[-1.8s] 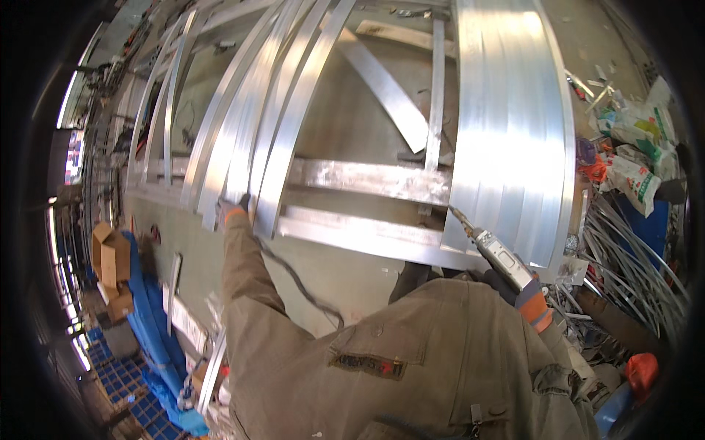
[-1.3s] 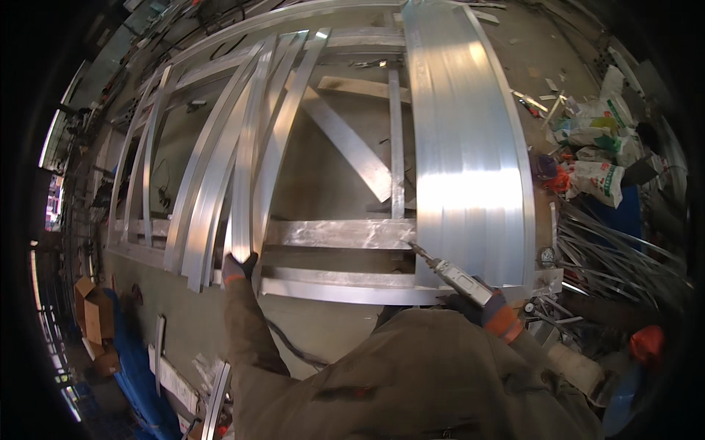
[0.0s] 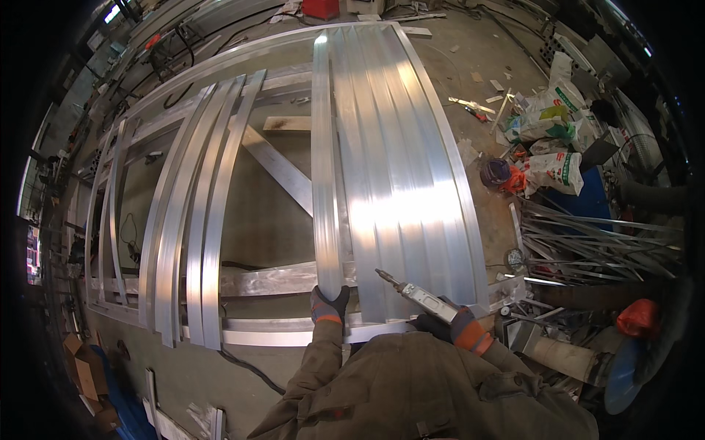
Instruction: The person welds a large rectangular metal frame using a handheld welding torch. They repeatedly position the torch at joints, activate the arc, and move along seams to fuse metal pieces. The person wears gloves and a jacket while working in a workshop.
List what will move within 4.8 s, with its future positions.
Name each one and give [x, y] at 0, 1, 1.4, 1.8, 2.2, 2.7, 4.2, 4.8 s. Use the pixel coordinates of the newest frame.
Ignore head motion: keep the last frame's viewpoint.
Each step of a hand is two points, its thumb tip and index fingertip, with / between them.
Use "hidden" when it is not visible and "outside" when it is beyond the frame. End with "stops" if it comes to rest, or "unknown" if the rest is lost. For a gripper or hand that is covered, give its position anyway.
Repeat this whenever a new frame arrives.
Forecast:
handheld welding torch: [427, 301] [436, 302] [435, 304] [433, 307] [435, 297] [396, 288] [357, 301] [359, 300]
long aluminum slat: [323, 170] [333, 224] [336, 237] [340, 240] [341, 240] [341, 242] stops
left hand: [347, 286]/[326, 287] [354, 283]/[327, 282] [356, 283]/[326, 283] [360, 284]/[327, 280] [358, 286]/[328, 276] [360, 284]/[328, 274] stops
right hand: [425, 319]/[425, 308] [432, 323]/[433, 304] [424, 324]/[429, 305] [428, 322]/[428, 306] [433, 315]/[428, 301] [403, 308]/[398, 294] [377, 304]/[375, 304] [369, 311]/[372, 306]

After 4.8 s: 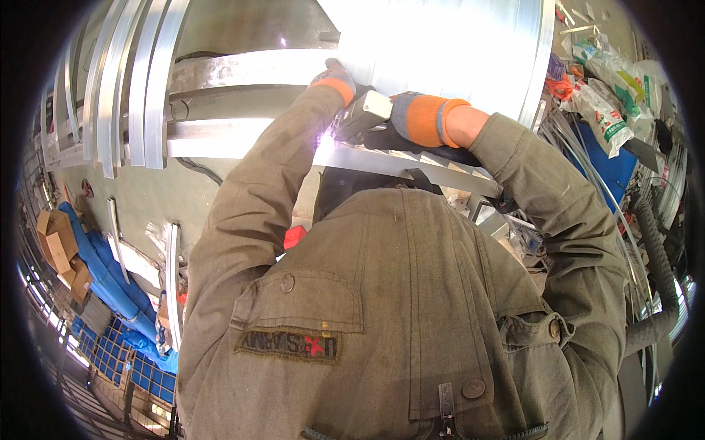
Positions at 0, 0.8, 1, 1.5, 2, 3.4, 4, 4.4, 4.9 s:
handheld welding torch: [366, 114] [376, 115] [379, 115] [386, 116] [393, 117] [375, 166] [397, 151] [419, 159] [424, 158]
long aluminum slat: [157, 71] [157, 71] [157, 71] [157, 71] [157, 71] outside outside outside outside
left hand: [342, 75]/[330, 67] [342, 76]/[328, 66] [347, 77]/[331, 66] [348, 75]/[322, 64] [362, 79]/[330, 62] [215, 80]/[183, 76] [291, 56]/[261, 55] [324, 36]/[288, 32] [333, 34]/[298, 28]
right hand: [378, 134]/[380, 127] [394, 134]/[396, 128] [400, 133]/[399, 128] [385, 146]/[386, 134] [397, 147]/[396, 134] [351, 182]/[365, 165] [383, 165]/[391, 148] [407, 172]/[412, 156] [421, 168]/[419, 154]

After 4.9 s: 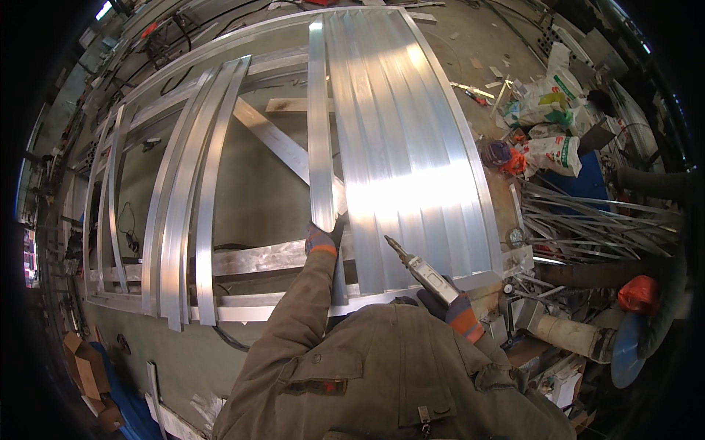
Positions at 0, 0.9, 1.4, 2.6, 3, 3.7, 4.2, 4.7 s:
handheld welding torch: [432, 280] [431, 280] [430, 278] [420, 258] [392, 252] [361, 268] stops
long aluminum slat: [319, 148] [335, 196] [336, 204] [338, 209] stops
left hand: [342, 218]/[317, 219] [352, 218]/[320, 218] [353, 222]/[323, 224] [359, 226]/[324, 221] stops
right hand: [433, 288]/[428, 280] [423, 293]/[424, 278] [421, 293]/[423, 278] [418, 278]/[416, 264] [391, 272]/[388, 260] [373, 282]/[377, 274] [369, 280]/[374, 274] [368, 284]/[369, 280]

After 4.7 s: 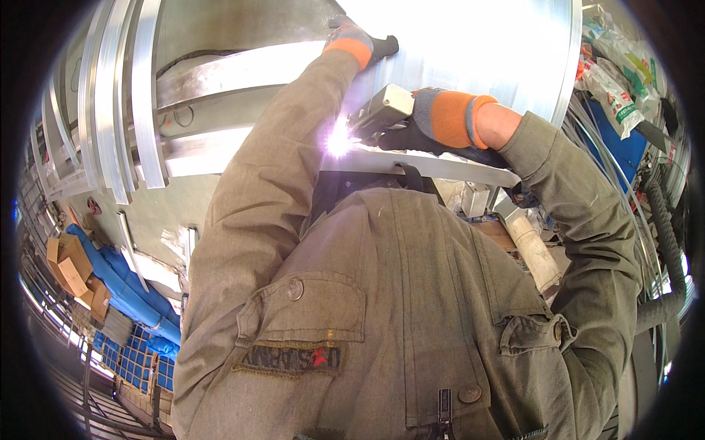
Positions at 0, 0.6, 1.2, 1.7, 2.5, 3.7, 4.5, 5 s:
handheld welding torch: [382, 111] [392, 111] [402, 112] [409, 114] [425, 121] [424, 165] [361, 176] [363, 176]
long aluminum slat: [367, 16] [365, 17] [364, 16] [363, 16] [366, 5] outside stops
long aluminum slat: [143, 77] [143, 77] [143, 77] [143, 77] [143, 77] hidden [92, 68] hidden
left hand: [385, 44]/[328, 23] [385, 44]/[329, 20] [387, 43]/[334, 23] [391, 41]/[334, 21] [387, 38]/[339, 18] [174, 116]/[147, 106] [201, 99]/[177, 92] [208, 103]/[175, 100]
right hand: [389, 141]/[388, 129] [397, 143]/[388, 131] [407, 139]/[398, 128] [409, 142]/[401, 132] [433, 148]/[430, 139] [414, 175]/[424, 155] [348, 190]/[361, 168] [348, 199]/[362, 179]

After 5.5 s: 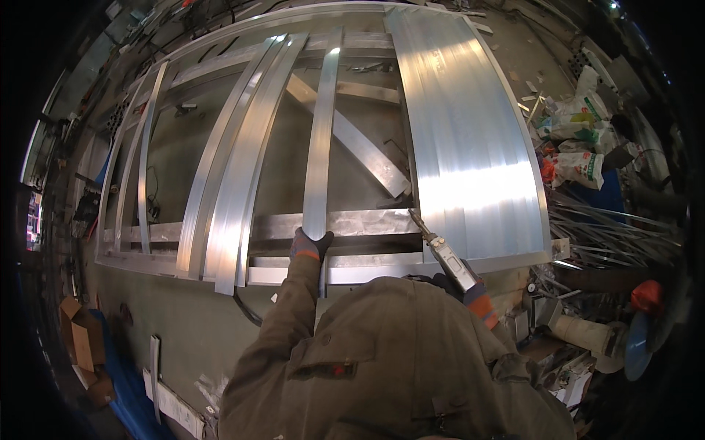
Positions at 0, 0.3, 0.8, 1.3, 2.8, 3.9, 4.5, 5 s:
handheld welding torch: [452, 262] [460, 265] [471, 265] [479, 265] [495, 265] [498, 248] [442, 232] [425, 235]
long aluminum slat: [321, 137] [350, 115] [385, 115] [410, 116] [427, 167] [429, 178] [418, 177] [415, 173]
left hand: [330, 234]/[307, 231] [355, 218]/[329, 211] [386, 204]/[360, 198] [406, 204]/[377, 196] [410, 211]/[378, 204] [414, 216]/[380, 210] [415, 218]/[379, 210] [405, 218]/[386, 212]
right hand: [442, 272]/[447, 259] [445, 266]/[450, 253] [459, 277]/[463, 265] [471, 272]/[474, 261] [484, 275]/[487, 260] [494, 264]/[491, 248] [440, 250]/[427, 243] [436, 249]/[432, 245]

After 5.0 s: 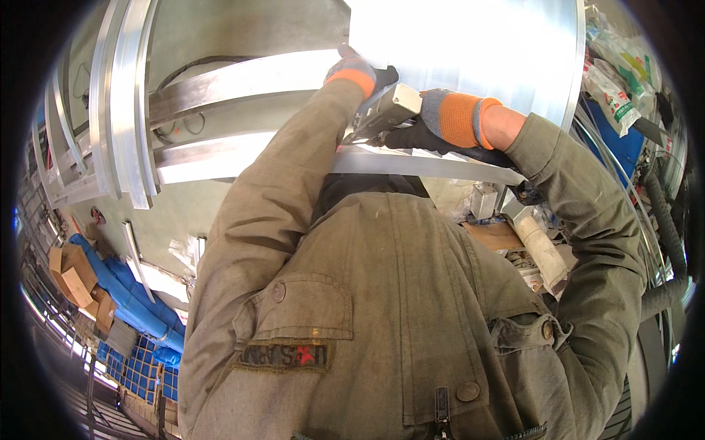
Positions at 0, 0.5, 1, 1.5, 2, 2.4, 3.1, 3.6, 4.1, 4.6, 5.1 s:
handheld welding torch: [388, 111] [387, 116] [387, 116] [391, 116] [395, 117] [400, 118] [410, 118] [417, 119] [440, 134] [418, 172] [413, 167]
long aluminum slat: [371, 30] [369, 30] [369, 32] [369, 33] [369, 33] [370, 33] [369, 33] [369, 33] [368, 13] outside outside
long aluminum slat: [130, 88] [130, 88] [130, 88] [130, 88] [130, 88] [130, 88] [130, 88] [130, 88] [130, 88] outside outside
left hand: [365, 70]/[340, 57] [367, 69]/[341, 55] [370, 71]/[339, 54] [380, 71]/[338, 53] [392, 73]/[337, 50] [392, 71]/[344, 59] [362, 66]/[341, 55] [361, 66]/[340, 52] [383, 68]/[333, 49] [150, 124]/[130, 137] [196, 98]/[174, 103]
right hand: [398, 139]/[395, 126] [424, 136]/[417, 130] [412, 134]/[408, 128] [421, 137]/[414, 131] [409, 143]/[407, 129] [409, 145]/[409, 134] [436, 135]/[431, 123] [439, 138]/[436, 125] [450, 163]/[441, 142] [408, 197]/[412, 169] [386, 176]/[387, 149]

